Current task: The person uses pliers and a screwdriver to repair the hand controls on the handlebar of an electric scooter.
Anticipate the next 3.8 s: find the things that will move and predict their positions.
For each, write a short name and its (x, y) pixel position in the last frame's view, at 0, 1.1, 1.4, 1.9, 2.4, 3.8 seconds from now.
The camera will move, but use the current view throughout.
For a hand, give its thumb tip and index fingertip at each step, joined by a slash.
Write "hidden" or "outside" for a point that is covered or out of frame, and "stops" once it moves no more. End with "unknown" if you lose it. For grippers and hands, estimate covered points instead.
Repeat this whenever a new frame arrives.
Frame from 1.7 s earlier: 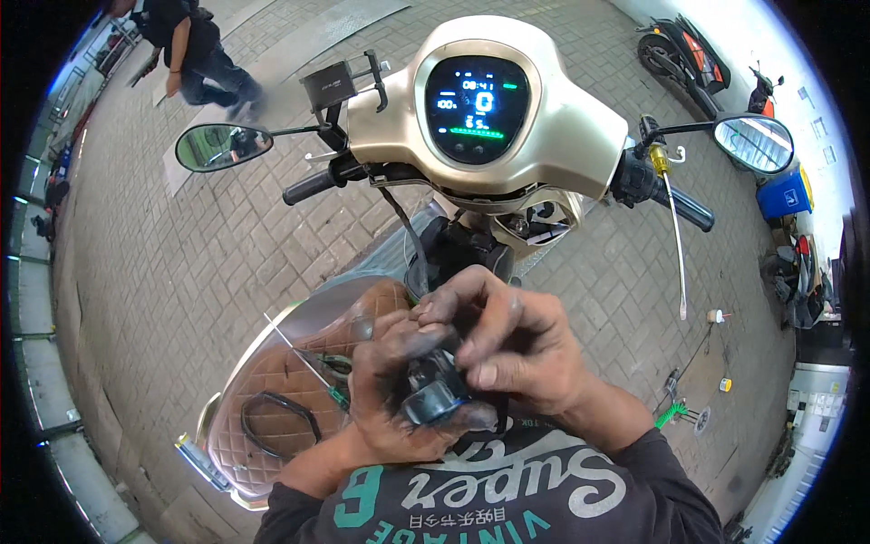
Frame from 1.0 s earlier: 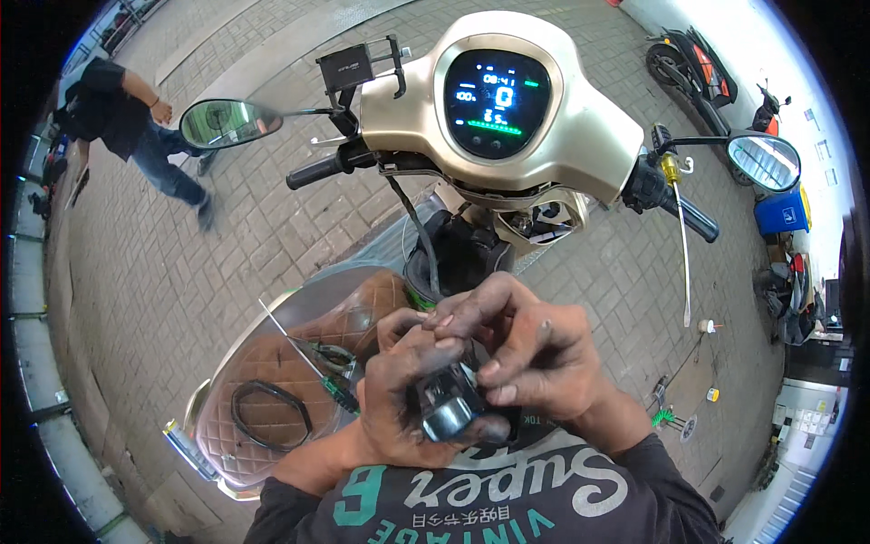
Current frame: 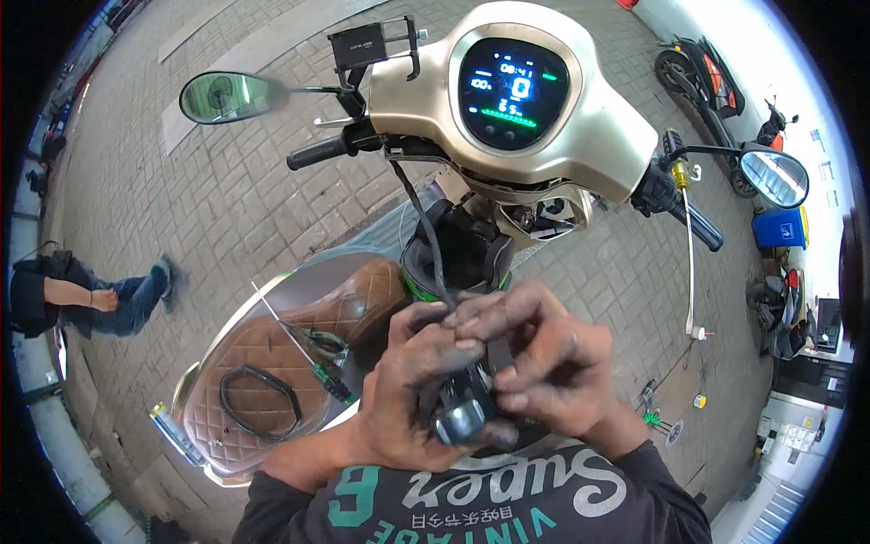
black handlebar switch housing: (464, 404) (493, 351) (485, 324) (450, 291) hidden hidden
left hand: (508, 437)/(470, 354) (510, 385)/(467, 306) (505, 357)/(454, 272) (491, 354)/(386, 255) (498, 343)/(424, 253) (473, 367)/(373, 303)
right hand: (493, 401)/(499, 382) (507, 343)/(512, 321) (499, 300)/(495, 282) (477, 254)/(469, 243) (481, 269)/(471, 249) (423, 257)/(413, 221)

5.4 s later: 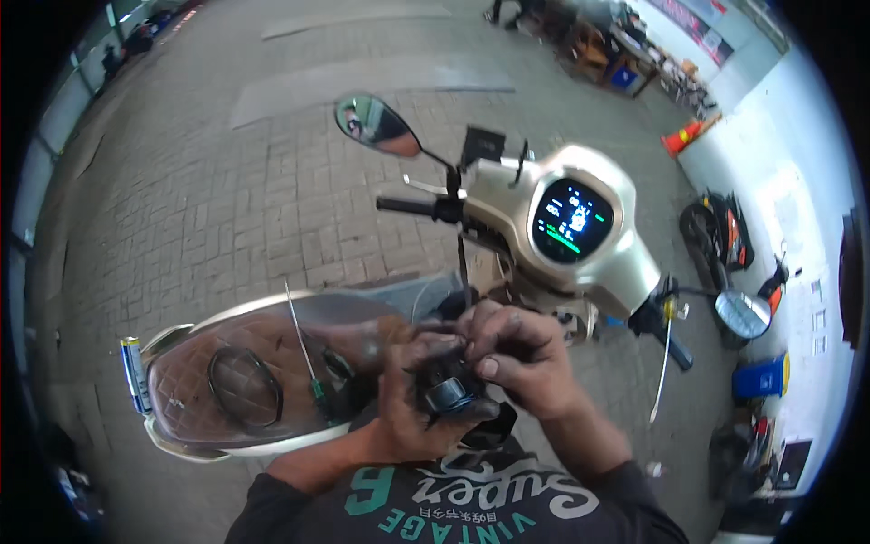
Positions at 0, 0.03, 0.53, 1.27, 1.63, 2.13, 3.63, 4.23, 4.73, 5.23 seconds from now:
black handlebar switch housing: (446, 386) (443, 388) (429, 384) (448, 372) (469, 380) (469, 377) (466, 378) (447, 353) (448, 357) (461, 358)
left hand: (498, 413)/(452, 339) (491, 418)/(443, 342) (469, 431)/(430, 336) (484, 408)/(443, 328) (504, 412)/(468, 335) (501, 410)/(468, 338) (499, 416)/(490, 359) (471, 374)/(456, 321) (439, 326)/(454, 316) (451, 311)/(459, 306)
right hand: (477, 362)/(478, 351) (478, 366)/(478, 353) (463, 367)/(459, 347) (481, 368)/(481, 352) (489, 366)/(489, 353) (487, 363)/(490, 354) (480, 332)/(480, 317) (476, 381)/(480, 341) (463, 380)/(470, 344) (467, 375)/(477, 343)

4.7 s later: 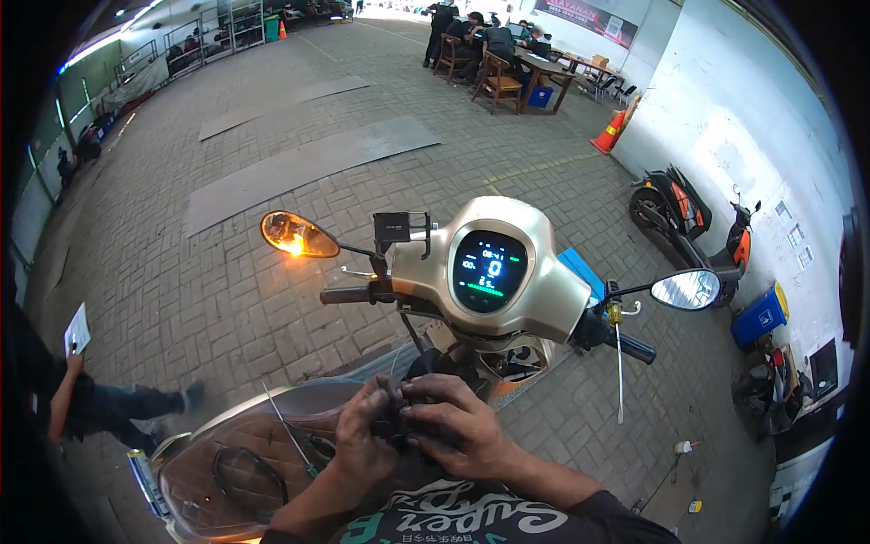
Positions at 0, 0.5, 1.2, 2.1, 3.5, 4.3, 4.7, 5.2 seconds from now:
left hand: (382, 398)/(393, 387) (392, 383)/(397, 378) (395, 390)/(401, 383) (391, 389)/(393, 383) (388, 393)/(392, 386) (388, 389)/(388, 385) (387, 386)/(390, 378) (399, 390)/(404, 384)
right hand: (417, 437)/(409, 407) (420, 432)/(416, 405) (420, 439)/(418, 410) (416, 437)/(409, 410) (418, 440)/(412, 428) (417, 434)/(413, 423) (417, 434)/(411, 421) (420, 426)/(420, 408)

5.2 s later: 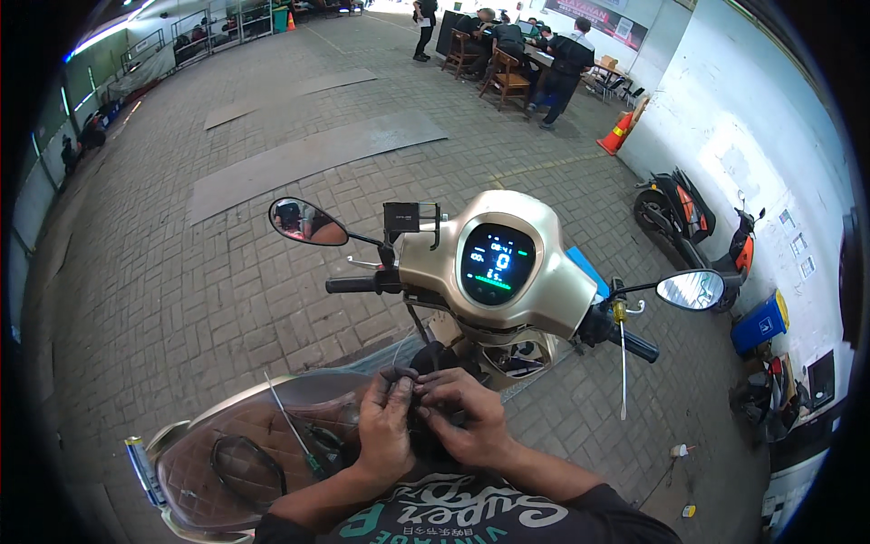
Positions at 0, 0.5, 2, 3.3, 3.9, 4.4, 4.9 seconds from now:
black handlebar switch housing: (417, 413) (410, 411) (432, 419) (434, 438) (442, 445) stops
left hand: (404, 380)/(409, 375) (395, 375)/(401, 370) (452, 443)/(426, 399) (453, 450)/(437, 413) (460, 459)/(441, 423) (452, 458)/(435, 420) (459, 455)/(444, 421)
right hand: (425, 418)/(425, 399) (418, 426)/(416, 405) (442, 406)/(441, 398) (441, 426)/(439, 415) (447, 434)/(447, 424) (448, 441)/(448, 432) (453, 439)/(455, 426)

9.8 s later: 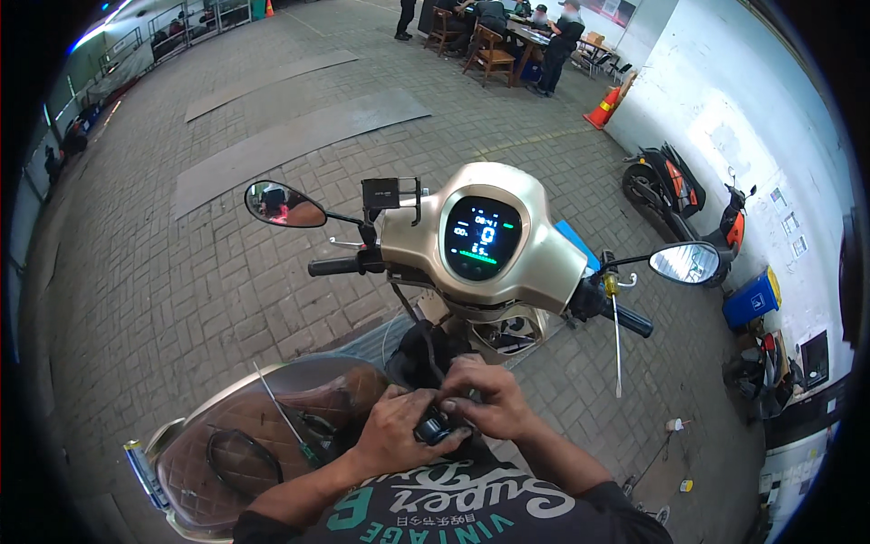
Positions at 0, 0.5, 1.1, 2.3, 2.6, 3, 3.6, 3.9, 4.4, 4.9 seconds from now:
black handlebar switch housing: (434, 426) (430, 422) (429, 432) (430, 442) (433, 432) (424, 433) (423, 432) (415, 428) stops
left hand: (461, 433)/(438, 398) (460, 434)/(437, 399) (459, 441)/(439, 403) (464, 453)/(445, 411) (465, 448)/(445, 410) (459, 447)/(438, 411) (459, 441)/(437, 407) (455, 439)/(434, 400) (452, 446)/(429, 406) (414, 454)/(383, 398)
right hand: (445, 409)/(447, 398) (445, 408)/(449, 401) (444, 417)/(446, 405) (449, 424)/(452, 410) (447, 417)/(450, 406) (439, 420)/(441, 409) (443, 431)/(444, 419) (439, 412)/(434, 397) (433, 413)/(434, 402) (455, 373)/(452, 354)

